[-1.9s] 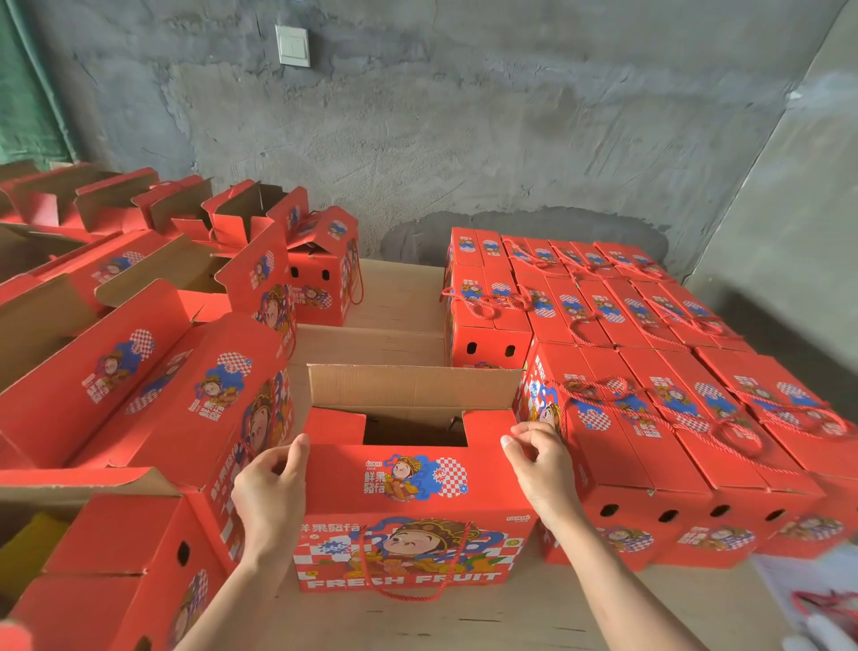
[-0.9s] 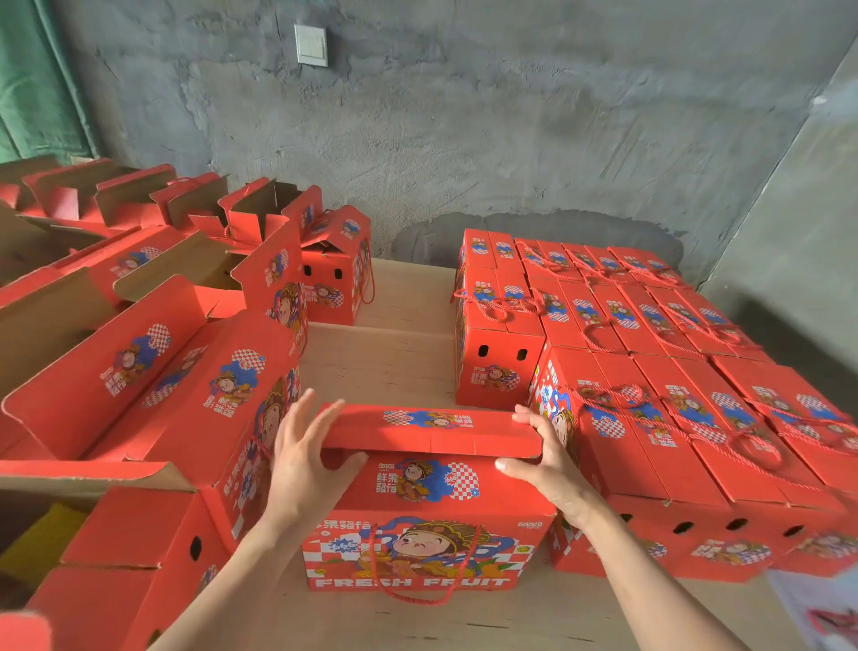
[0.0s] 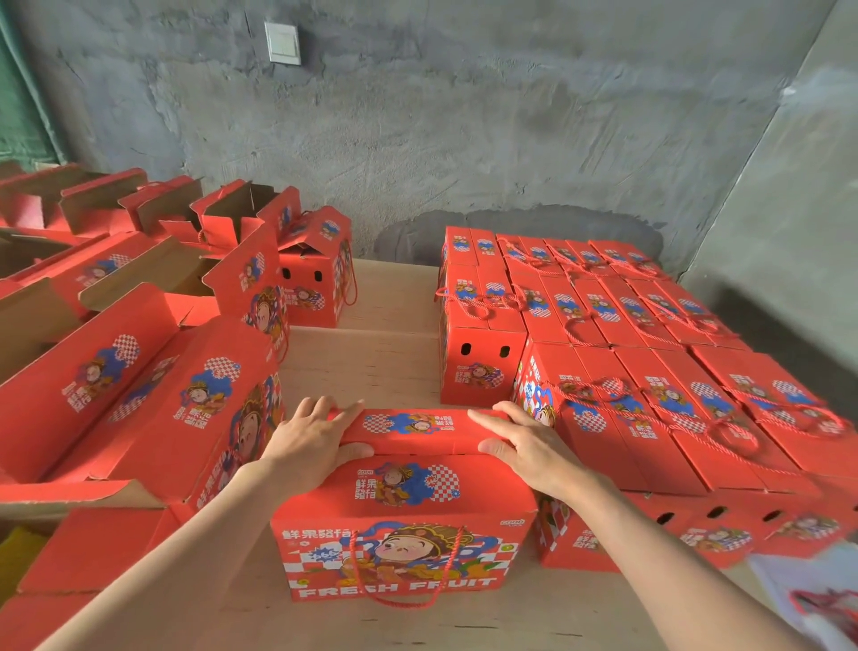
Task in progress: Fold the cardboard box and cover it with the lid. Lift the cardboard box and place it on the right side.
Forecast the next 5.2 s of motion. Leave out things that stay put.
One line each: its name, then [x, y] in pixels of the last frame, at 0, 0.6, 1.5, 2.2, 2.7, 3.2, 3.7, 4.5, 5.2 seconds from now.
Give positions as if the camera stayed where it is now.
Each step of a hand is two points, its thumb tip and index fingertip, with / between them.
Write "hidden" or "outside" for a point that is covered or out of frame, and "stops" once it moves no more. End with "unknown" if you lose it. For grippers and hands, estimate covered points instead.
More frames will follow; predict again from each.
red fruit gift box with rope handles: [405, 499] [403, 498] [401, 502] [406, 536] [401, 562] [398, 562] [401, 510] [446, 486] [503, 441]
left hand: [373, 444]/[363, 393] [380, 431]/[372, 391] [396, 459]/[409, 435] [332, 539]/[328, 538] [350, 369]/[342, 340] [345, 443]/[356, 430] [349, 379]/[359, 420] [421, 497]/[408, 451] [472, 454]/[484, 411]
right hand: [477, 440]/[466, 409] [475, 447]/[454, 414] [453, 481]/[456, 431] [460, 473]/[454, 489] [388, 392]/[368, 397] [390, 349]/[387, 358] [405, 237]/[402, 250] [430, 511]/[435, 436] [463, 467]/[460, 420]

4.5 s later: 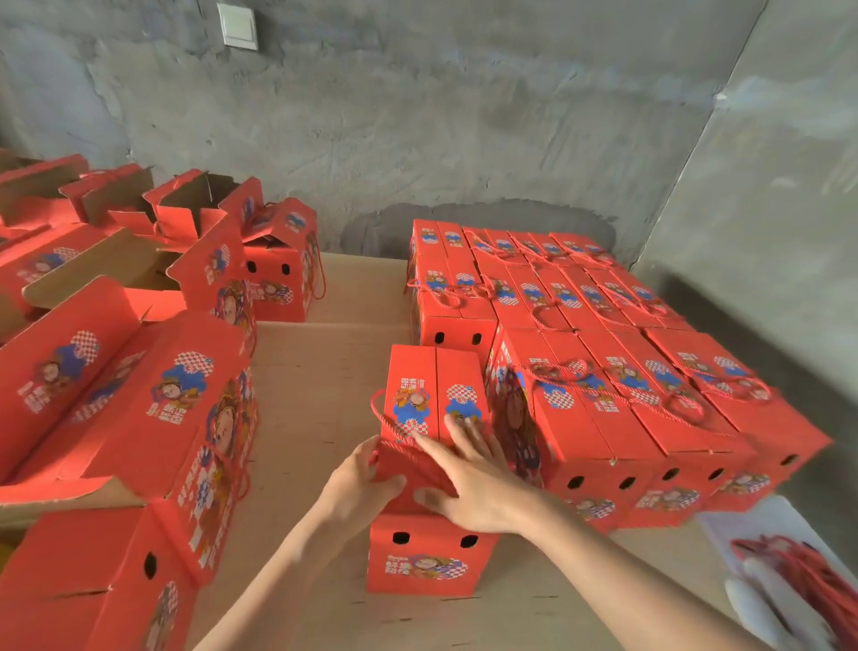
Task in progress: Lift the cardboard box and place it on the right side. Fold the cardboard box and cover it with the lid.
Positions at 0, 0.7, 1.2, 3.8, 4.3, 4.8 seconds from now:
red fruit gift box with rope handles: [433, 463] [488, 412] [494, 402] [510, 462] stops
red fruit gift box with rope handles: [80, 577] [80, 577] [80, 577] [420, 571] [404, 559] [414, 557]
left hand: [406, 478]/[390, 436] [452, 435]/[463, 393] [453, 418]/[452, 396] [352, 558]/[358, 540] [282, 553]/[330, 451] [288, 566]/[332, 463]
right hand: [416, 490]/[417, 419] [444, 447]/[440, 403] [461, 415]/[450, 386] [500, 560]/[534, 530] [512, 527]/[502, 493] [510, 524]/[543, 537]

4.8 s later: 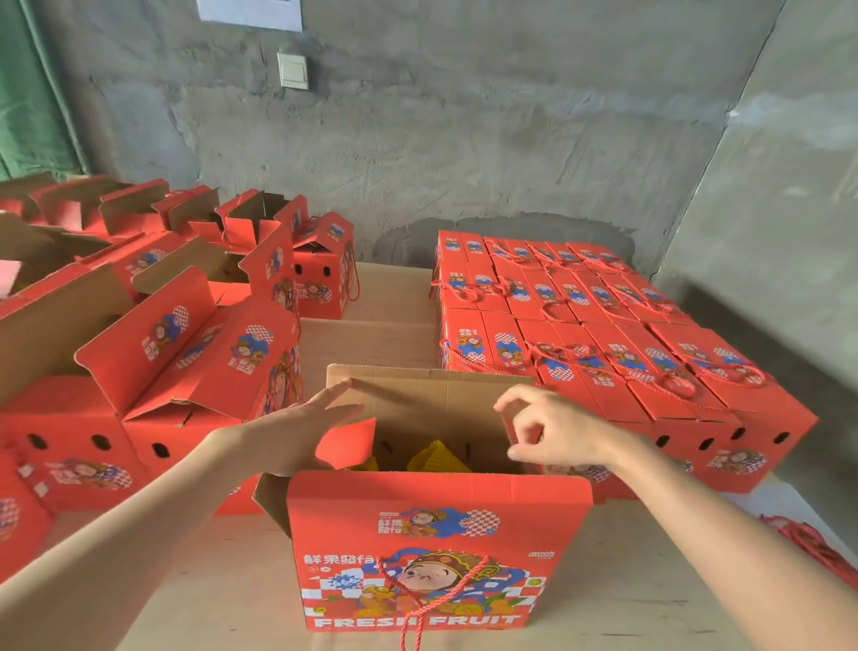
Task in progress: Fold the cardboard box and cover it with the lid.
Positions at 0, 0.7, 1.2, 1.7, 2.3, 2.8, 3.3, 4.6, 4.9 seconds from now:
red fruit gift box with rope handles: [432, 507] [426, 510] [429, 519] [427, 522] [429, 521] [430, 521] [429, 523] stops
left hand: [333, 474]/[367, 403] [340, 394]/[345, 393] [321, 459]/[334, 466] [298, 476]/[323, 466] [317, 467]/[329, 470] [315, 462]/[318, 478] [321, 469]/[291, 426] [385, 470]/[372, 424] [435, 476]/[422, 417]
right hand: [507, 450]/[530, 453] [543, 426]/[526, 431] [556, 518]/[525, 476] [550, 490]/[537, 461] [544, 468]/[532, 475] [538, 469]/[533, 473] [525, 478]/[539, 415] [516, 469]/[501, 440] [516, 471]/[500, 439]

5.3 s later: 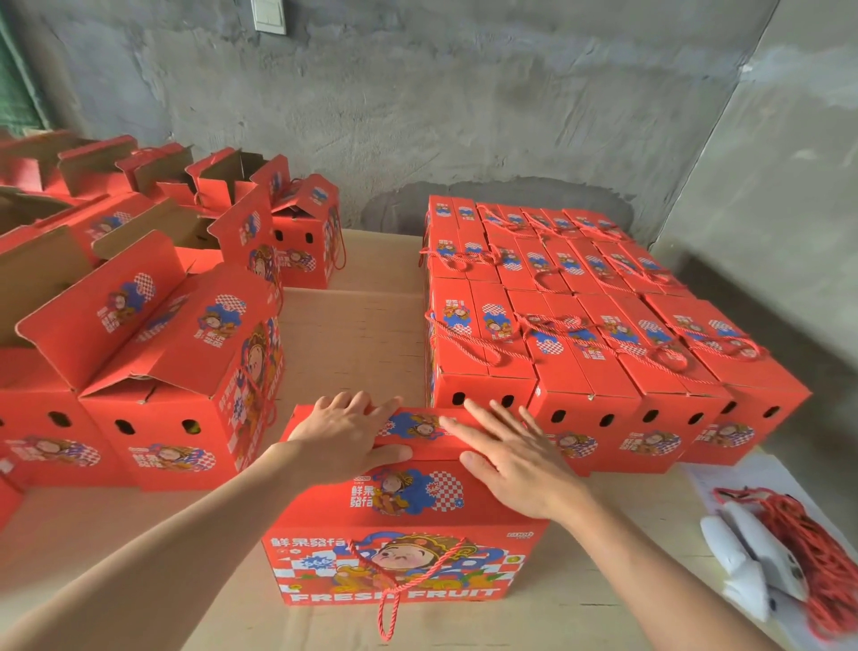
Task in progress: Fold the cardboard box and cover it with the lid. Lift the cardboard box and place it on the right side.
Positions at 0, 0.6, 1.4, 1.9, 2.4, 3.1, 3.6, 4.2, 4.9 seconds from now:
red fruit gift box with rope handles: [406, 505] [401, 505] [396, 490] [350, 481] [347, 489] [346, 464] [349, 432] [345, 405] [524, 248]
left hand: [409, 451]/[405, 387] [375, 437]/[398, 397] [375, 461]/[377, 447] [260, 437]/[277, 472] [281, 319]/[295, 277] [293, 387]/[273, 326] [303, 381]/[311, 367] [293, 337]/[314, 331] [514, 165]/[500, 127]
right hand: [461, 451]/[445, 412] [466, 457]/[445, 423] [466, 443]/[457, 423] [394, 442]/[399, 456] [316, 348]/[298, 345] [304, 274]/[298, 284] [340, 279]/[329, 282] [343, 203]/[336, 206] outside

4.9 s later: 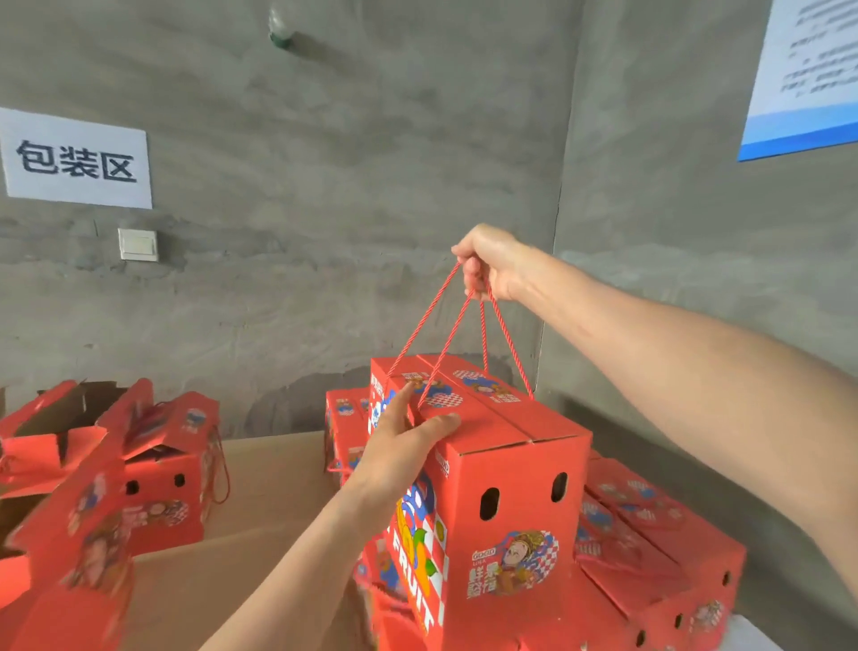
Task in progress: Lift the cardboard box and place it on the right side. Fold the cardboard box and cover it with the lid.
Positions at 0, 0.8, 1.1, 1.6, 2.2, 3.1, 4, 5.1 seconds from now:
red fruit gift box with rope handles: [391, 597] hidden hidden hidden hidden [482, 550] [488, 538] [512, 507]
red fruit gift box with rope handles: [476, 490] [528, 391] [524, 394] [505, 375] stops
left hand: [452, 416]/[426, 374] [516, 398]/[505, 363] [518, 417]/[498, 374] [484, 427]/[476, 407] [486, 438]/[483, 434] [382, 605]/[391, 578] [453, 592]/[446, 599] [428, 452]/[402, 406]
right hand: [457, 259]/[462, 255] [519, 346]/[524, 350] [527, 397]/[516, 354] [504, 375]/[498, 341] [490, 425]/[480, 401] [446, 565]/[444, 549] [440, 497]/[425, 483] [429, 305]/[435, 302]

